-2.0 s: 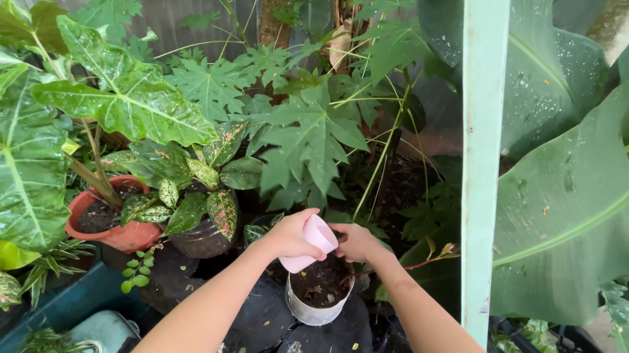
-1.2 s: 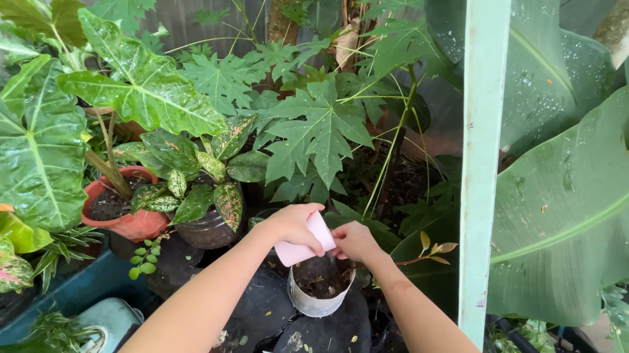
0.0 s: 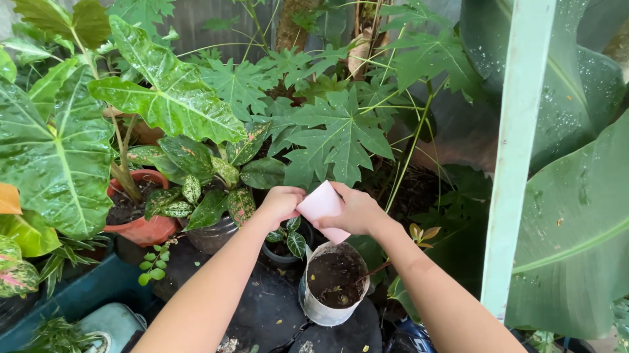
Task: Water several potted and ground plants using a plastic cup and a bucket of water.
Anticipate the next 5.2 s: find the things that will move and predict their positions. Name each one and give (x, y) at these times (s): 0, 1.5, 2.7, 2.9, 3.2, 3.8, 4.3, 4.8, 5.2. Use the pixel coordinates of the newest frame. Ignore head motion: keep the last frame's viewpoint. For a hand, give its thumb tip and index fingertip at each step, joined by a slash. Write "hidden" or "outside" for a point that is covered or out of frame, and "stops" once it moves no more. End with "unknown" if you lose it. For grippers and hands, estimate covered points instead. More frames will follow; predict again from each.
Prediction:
pink plastic cup: (325, 211) (326, 203) outside outside outside outside outside outside outside
left hand: (301, 199)/(307, 194) (295, 204)/(299, 199) outside/(584, 334) outside outside outside outside outside outside
right hand: (318, 226)/(332, 181) (319, 217)/(322, 183) outside outside outside outside outside outside outside

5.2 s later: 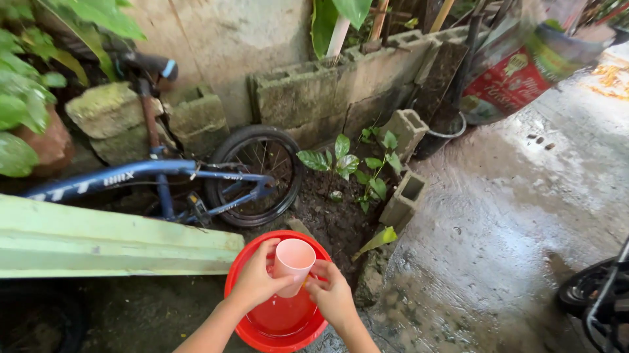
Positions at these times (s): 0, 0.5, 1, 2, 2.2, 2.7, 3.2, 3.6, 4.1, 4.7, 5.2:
pink plastic cup: (292, 267) (295, 276) (296, 279) (297, 277) (297, 266) (299, 220) (260, 135) (177, 17) outside hidden hidden
left hand: (297, 280)/(280, 241) (299, 283)/(284, 259) (301, 279)/(285, 261) (304, 280)/(286, 258) (306, 275)/(284, 248) (310, 229)/(290, 203) (277, 145)/(243, 109) (197, 23)/outside outside unknown
right hand: (309, 283)/(313, 263) (306, 290)/(312, 274) (303, 290)/(309, 272) (302, 297)/(308, 278) (305, 292)/(308, 272) (312, 255)/(311, 228) (285, 181)/(283, 148) (213, 79)/(235, 33) outside unknown

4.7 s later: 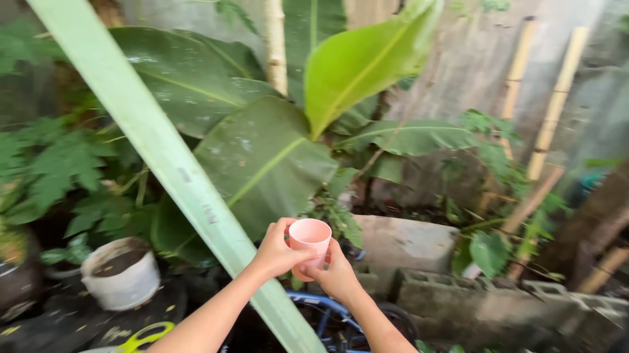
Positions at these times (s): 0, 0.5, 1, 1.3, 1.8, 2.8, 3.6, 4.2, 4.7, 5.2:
pink plastic cup: (309, 247) (212, 240) (92, 236) (23, 236) outside outside outside outside outside outside
left hand: (313, 254)/(297, 223) (215, 243)/(200, 218) (85, 233)/(75, 211) (10, 234)/outside outside outside outside outside outside outside
right hand: (302, 270)/(317, 236) (203, 261)/(226, 225) (83, 256)/(115, 218) (15, 255)/(45, 214) outside outside outside outside outside outside

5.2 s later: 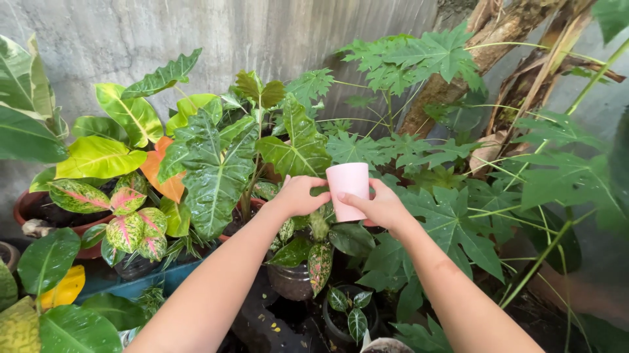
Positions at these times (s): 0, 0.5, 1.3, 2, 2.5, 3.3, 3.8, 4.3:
pink plastic cup: (349, 192) (355, 203) outside outside hidden hidden hidden hidden
left hand: (330, 197)/(328, 183) (336, 213)/(333, 183) outside unknown
right hand: (342, 197)/(362, 183) (349, 219)/(372, 192) outside unknown

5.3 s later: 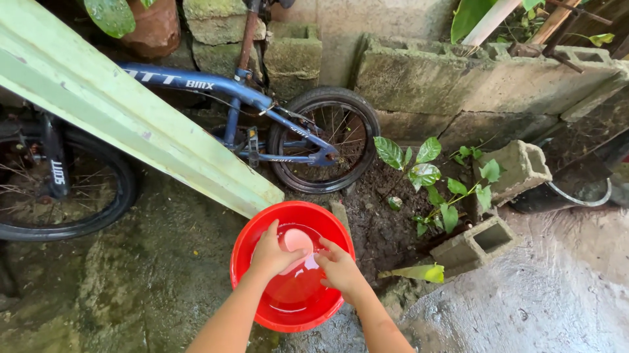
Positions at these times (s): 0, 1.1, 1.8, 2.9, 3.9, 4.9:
pink plastic cup: (296, 247) outside stops
red plastic bucket: (293, 267) (291, 265) (292, 260) (249, 221) hidden hidden
left hand: (305, 254)/(275, 219) (266, 247)/(234, 221) (260, 249)/(240, 240) (167, 167)/(179, 204) unknown
right hand: (316, 256)/(322, 239) (336, 248)/(357, 235) (336, 252)/(346, 249) (321, 192)/(334, 194) unknown

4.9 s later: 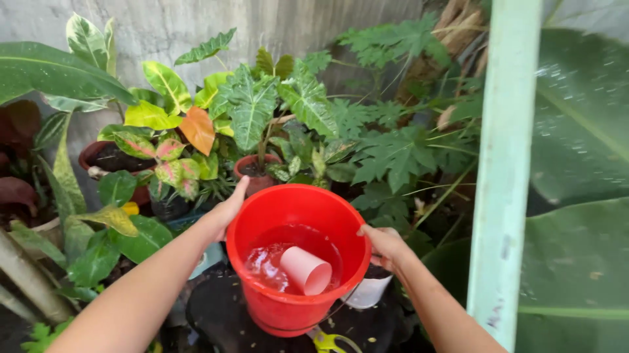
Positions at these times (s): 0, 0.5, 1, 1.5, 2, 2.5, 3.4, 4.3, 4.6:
red plastic bucket: (298, 255) (295, 230) (296, 229) (297, 232) (297, 239) stops
left hand: (245, 178)/(258, 212) (259, 171)/(266, 198) (265, 175)/(269, 202) (272, 189)/(245, 200) (257, 212)/(248, 210) (256, 215)/(247, 212) (259, 223)/(250, 208) (276, 218)/(274, 193) (284, 241)/(289, 212)
right hand: (358, 229)/(358, 234) (345, 214)/(346, 217) (346, 217)/(344, 219) (348, 225)/(348, 220) (345, 228)/(350, 223) (345, 231)/(352, 226) (341, 236)/(355, 227) (331, 224)/(341, 207) (312, 231)/(313, 213)

